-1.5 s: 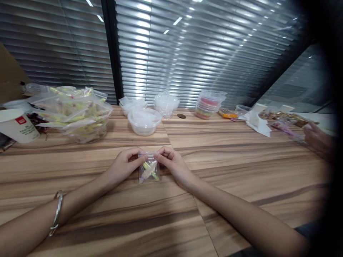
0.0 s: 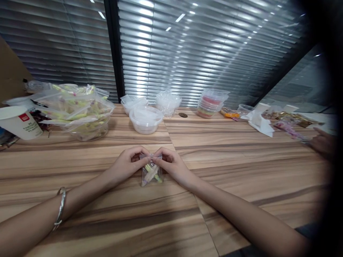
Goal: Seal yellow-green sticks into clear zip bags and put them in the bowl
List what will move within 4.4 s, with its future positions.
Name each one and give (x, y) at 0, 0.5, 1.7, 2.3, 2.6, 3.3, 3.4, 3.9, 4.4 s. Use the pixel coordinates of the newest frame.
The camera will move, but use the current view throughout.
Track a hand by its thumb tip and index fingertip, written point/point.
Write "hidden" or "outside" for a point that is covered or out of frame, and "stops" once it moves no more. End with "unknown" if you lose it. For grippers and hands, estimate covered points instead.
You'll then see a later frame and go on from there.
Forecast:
clear zip bag filled with yellow-green and pink sticks: (152, 171) (151, 172) (154, 170) (153, 166) (153, 164) (153, 173) (153, 175) (153, 181) (151, 176)
left hand: (153, 158)/(151, 161) (152, 159)/(151, 162) (153, 157)/(151, 163) (150, 152)/(146, 160) (149, 151)/(149, 156) (152, 160)/(148, 166) (153, 161)/(148, 167) (153, 162)/(139, 168) (150, 158)/(140, 165)
right hand: (154, 158)/(154, 162) (153, 159)/(154, 163) (154, 158)/(156, 160) (157, 153)/(161, 158) (159, 152)/(162, 158) (154, 159)/(160, 165) (153, 160)/(160, 165) (154, 161)/(162, 170) (155, 159)/(156, 167)

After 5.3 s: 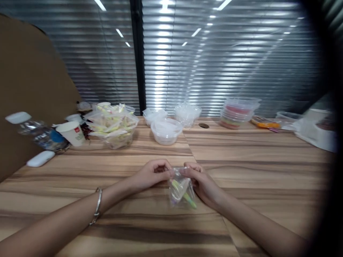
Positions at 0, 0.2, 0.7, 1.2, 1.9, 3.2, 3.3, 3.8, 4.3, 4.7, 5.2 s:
clear zip bag filled with yellow-green and pink sticks: (182, 189) (186, 192) (173, 163) (140, 114) (101, 111) (107, 115) (107, 115) hidden hidden hidden hidden
left hand: (175, 174)/(171, 177) (179, 180)/(178, 180) (172, 159)/(164, 151) (125, 112)/(127, 106) (93, 115)/(89, 113) (103, 116)/(111, 114) (103, 115)/(111, 113) (105, 116)/(112, 113) (111, 119)/(119, 116) (104, 110)/(112, 109) (108, 115)/(115, 114)
right hand: (180, 171)/(193, 178) (181, 169)/(191, 177) (186, 156)/(185, 168) (181, 159)/(176, 171) (182, 161)/(178, 174) (181, 162)/(177, 177) (181, 162)/(177, 177) (180, 163)/(177, 178) (180, 164)/(176, 180) stops

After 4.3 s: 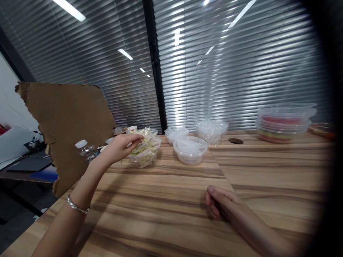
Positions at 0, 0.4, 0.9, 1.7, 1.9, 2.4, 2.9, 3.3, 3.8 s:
left hand: (141, 142)/(146, 138) (135, 135)/(141, 133) (138, 138)/(143, 136) (129, 130)/(134, 127) (120, 126)/(126, 125) (121, 130)/(133, 127) (123, 131)/(132, 127) (145, 142)/(151, 129) (149, 148)/(154, 136)
right hand: (209, 187)/(208, 206) (209, 186)/(207, 206) (209, 188)/(208, 209) (207, 188)/(207, 209) (207, 188)/(208, 209) (207, 189)/(207, 210) (207, 190)/(208, 211) stops

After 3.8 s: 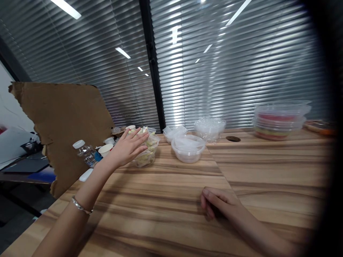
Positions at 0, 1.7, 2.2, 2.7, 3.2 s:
small clear zip bag: hidden hidden hidden (189, 141) (205, 181)
left hand: (147, 148)/(152, 135) (170, 133)/(166, 126) (183, 145)/(196, 139) (186, 144)/(199, 138) (200, 184)/(208, 175)
right hand: (203, 189)/(202, 210) (196, 199)/(198, 220) (197, 199)/(200, 220) (197, 199)/(199, 217) (201, 212)/(200, 170)

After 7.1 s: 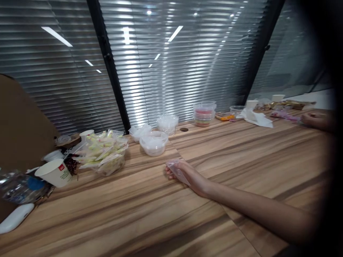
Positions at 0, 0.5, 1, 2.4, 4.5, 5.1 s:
small clear zip bag: (178, 172) (177, 172) (174, 171) (172, 177) (163, 167) (163, 170)
yellow-green wrapped stick: hidden hidden hidden hidden (214, 146) (167, 167)
right hand: (174, 163)/(168, 167) (174, 164)/(168, 165) (174, 167)/(169, 161) (170, 191)/(163, 181) (203, 154)/(203, 155) (181, 169)/(171, 168)

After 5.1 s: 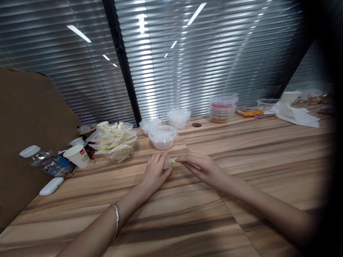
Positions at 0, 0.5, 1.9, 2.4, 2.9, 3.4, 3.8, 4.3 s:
small clear zip bag: (169, 163) (168, 163) hidden hidden hidden (169, 175) (173, 179) (172, 180)
yellow-green wrapped stick: (173, 161) (180, 153) (179, 162) (176, 168) (173, 179) (175, 169) (176, 173) (173, 176)
left hand: (172, 168)/(171, 153) (173, 168)/(173, 155) (174, 175)/(177, 177) (176, 177)/(181, 163) (173, 177)/(182, 164) (175, 177)/(175, 165) (179, 172)/(178, 166) (178, 170)/(176, 169)
right hand: (186, 164)/(176, 162) (190, 151)/(188, 151) (184, 159)/(183, 158) (184, 161)/(182, 163) (181, 166)/(182, 168) (180, 170)/(177, 170) stops

